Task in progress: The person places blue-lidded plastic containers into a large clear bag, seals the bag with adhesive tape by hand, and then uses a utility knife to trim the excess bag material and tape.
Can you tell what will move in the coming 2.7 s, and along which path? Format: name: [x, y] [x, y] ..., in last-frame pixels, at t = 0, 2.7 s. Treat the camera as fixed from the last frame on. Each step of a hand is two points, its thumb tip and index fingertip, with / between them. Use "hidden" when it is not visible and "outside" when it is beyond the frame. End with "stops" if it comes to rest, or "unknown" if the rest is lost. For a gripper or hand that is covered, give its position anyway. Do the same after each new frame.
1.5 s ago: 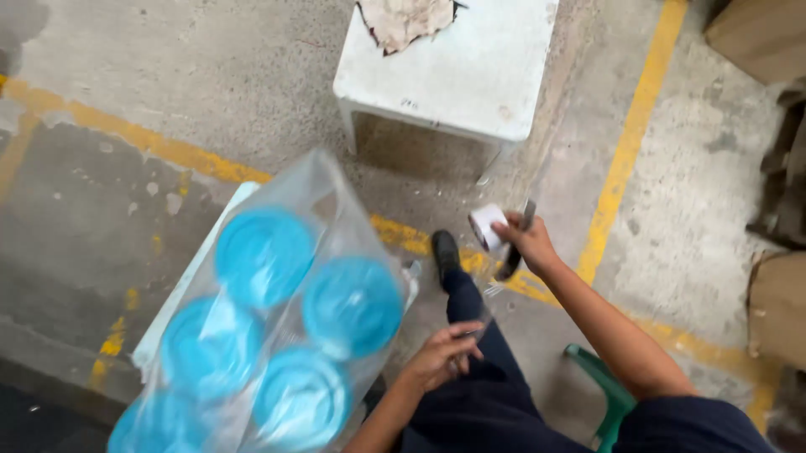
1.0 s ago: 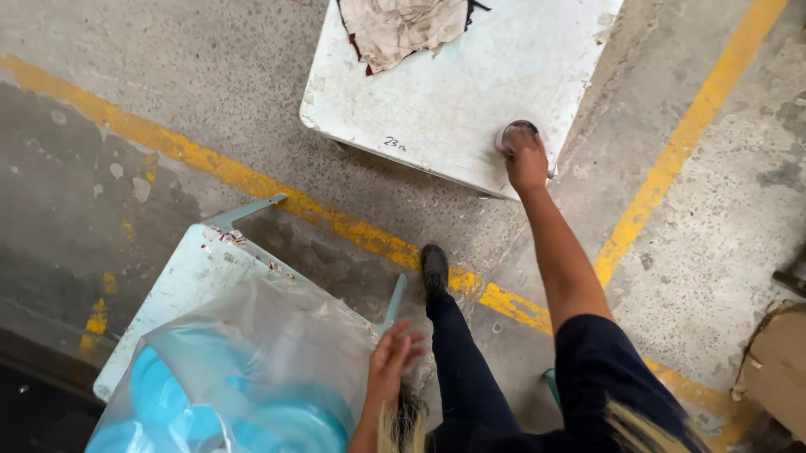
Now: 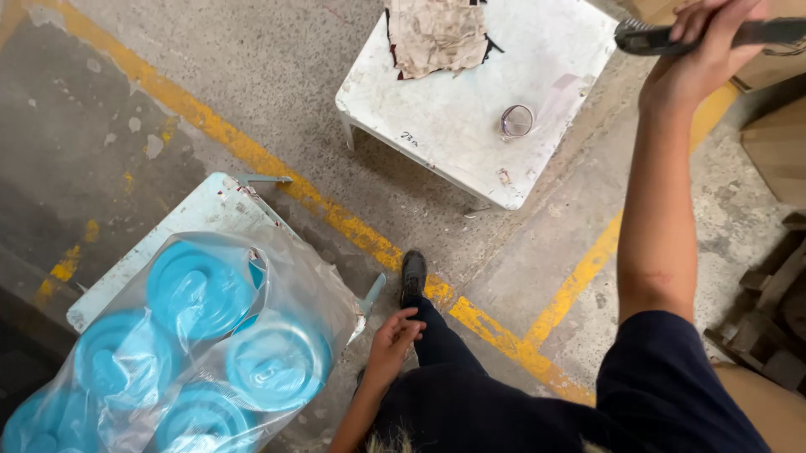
utility knife: [705, 35] [439, 319]
left hand: [416, 326]/[418, 312] outside

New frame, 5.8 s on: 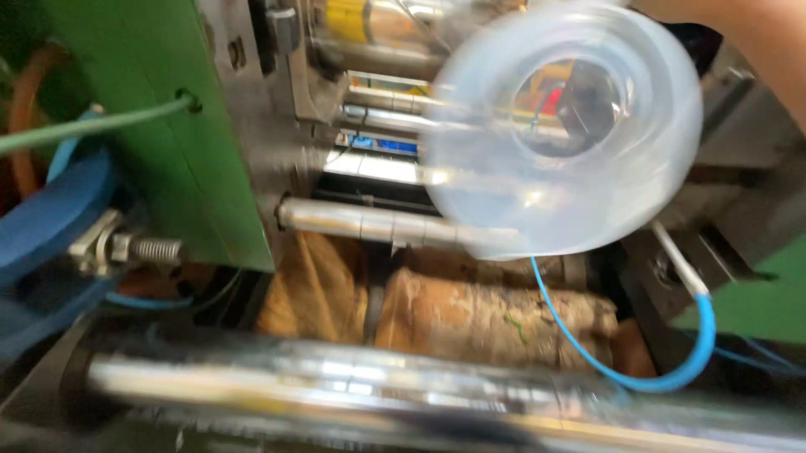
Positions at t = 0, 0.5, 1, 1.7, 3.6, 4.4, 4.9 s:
yellow sliding machine door with window: hidden outside outside outside hidden hidden [615, 435]
clear plastic pitcher: hidden [525, 343] outside outside outside outside outside

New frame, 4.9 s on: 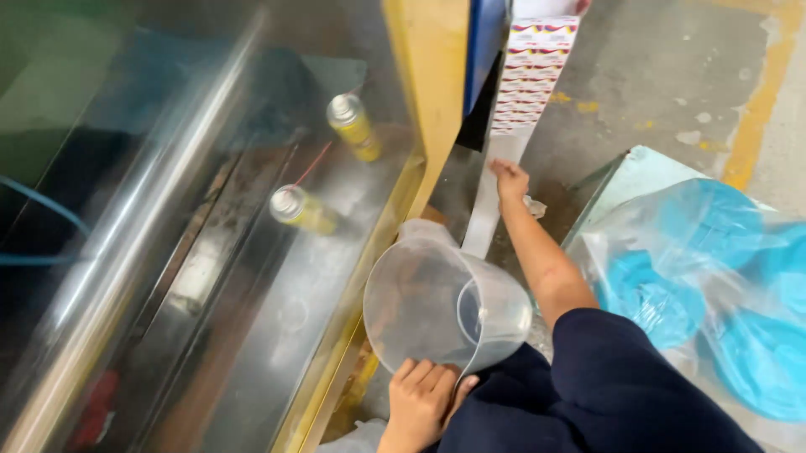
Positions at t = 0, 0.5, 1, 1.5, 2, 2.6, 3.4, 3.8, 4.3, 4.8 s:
clear plastic pitcher: [443, 306] [452, 269] [516, 256] [486, 234] [484, 254] [439, 331] outside outside outside hidden
strip of printed labels: [526, 88] [518, 85] [519, 97] [527, 96] [534, 109] [523, 117] stops
small label sticker: hidden hidden hidden hidden [600, 162] [465, 308] outside outside hidden hidden
left hand: [476, 376]/[450, 389] [485, 315]/[458, 327] [493, 183]/[488, 169] [514, 196]/[512, 191] [501, 217]/[487, 189] [455, 334]/[441, 329] outside outside outside outside
right hand: [492, 161]/[496, 162] [498, 146]/[503, 136] [540, 163]/[546, 150] [513, 188]/[518, 183] [618, 141]/[617, 153] [475, 297]/[491, 275] outside outside outside outside

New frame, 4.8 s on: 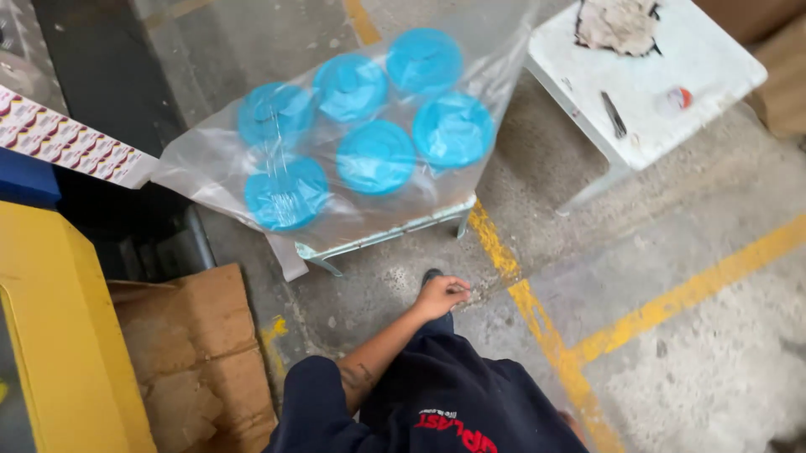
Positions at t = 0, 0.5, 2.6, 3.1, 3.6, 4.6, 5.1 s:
left hand: [468, 295]/[468, 289] [449, 176]/[445, 171] outside outside outside outside outside
right hand: [548, 408]/[555, 396] [596, 272]/[597, 286] unknown

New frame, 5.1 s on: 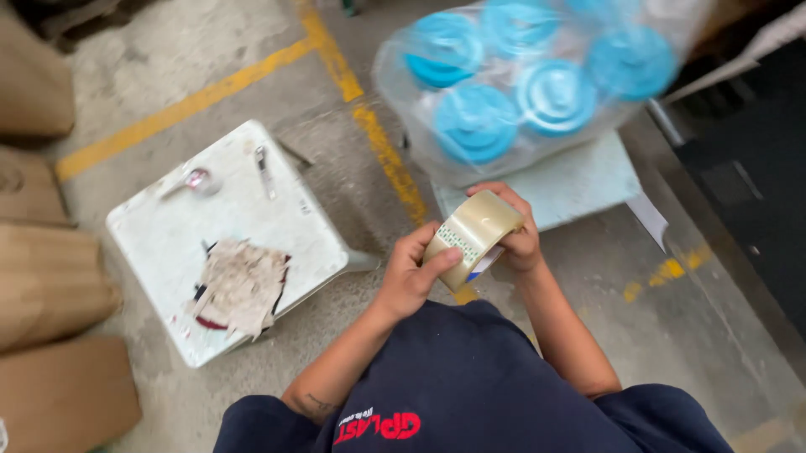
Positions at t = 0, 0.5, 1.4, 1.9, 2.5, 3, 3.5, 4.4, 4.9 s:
full roll of clear packing tape: [472, 238] [102, 10] outside outside outside outside outside outside outside
left hand: [459, 253]/[453, 256] [313, 146]/[316, 155] outside outside outside outside outside outside outside
right hand: [494, 236]/[477, 189] [329, 131]/[303, 110] outside outside outside outside outside outside outside

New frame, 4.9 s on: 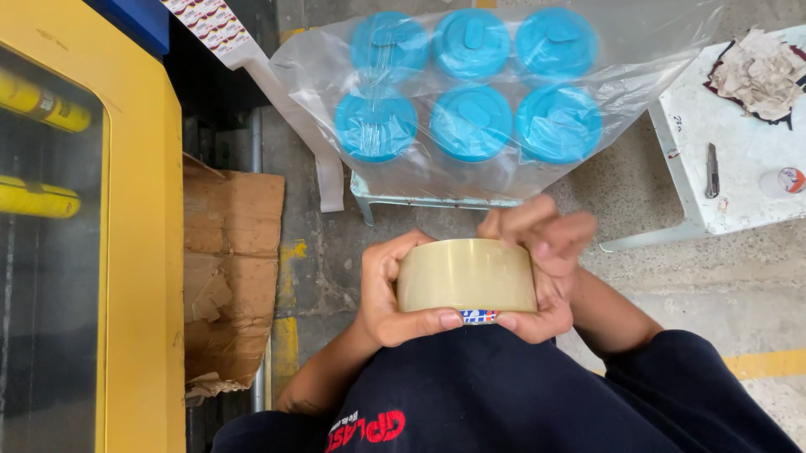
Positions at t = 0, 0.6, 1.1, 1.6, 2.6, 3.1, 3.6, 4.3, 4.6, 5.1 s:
full roll of clear packing tape: [466, 279] [466, 277] [484, 316] [479, 320] [487, 321] [480, 326] [485, 325] [501, 323] [501, 325] [480, 316]
left hand: [456, 315]/[439, 273] [461, 310]/[444, 273] [462, 316]/[459, 298] [460, 333]/[459, 305] [471, 325]/[465, 305] [449, 342]/[443, 316] [457, 343]/[447, 315] [480, 342]/[467, 318] [484, 341]/[471, 318] [461, 330]/[455, 310]
right hand: [497, 315]/[547, 255] [516, 315]/[547, 248] [551, 331]/[568, 289] [547, 319]/[547, 306] [562, 271]/[558, 283] [534, 307]/[531, 304] [525, 438]/[547, 326] [523, 352]/[574, 351] [531, 341]/[585, 346] [505, 336]/[564, 336]

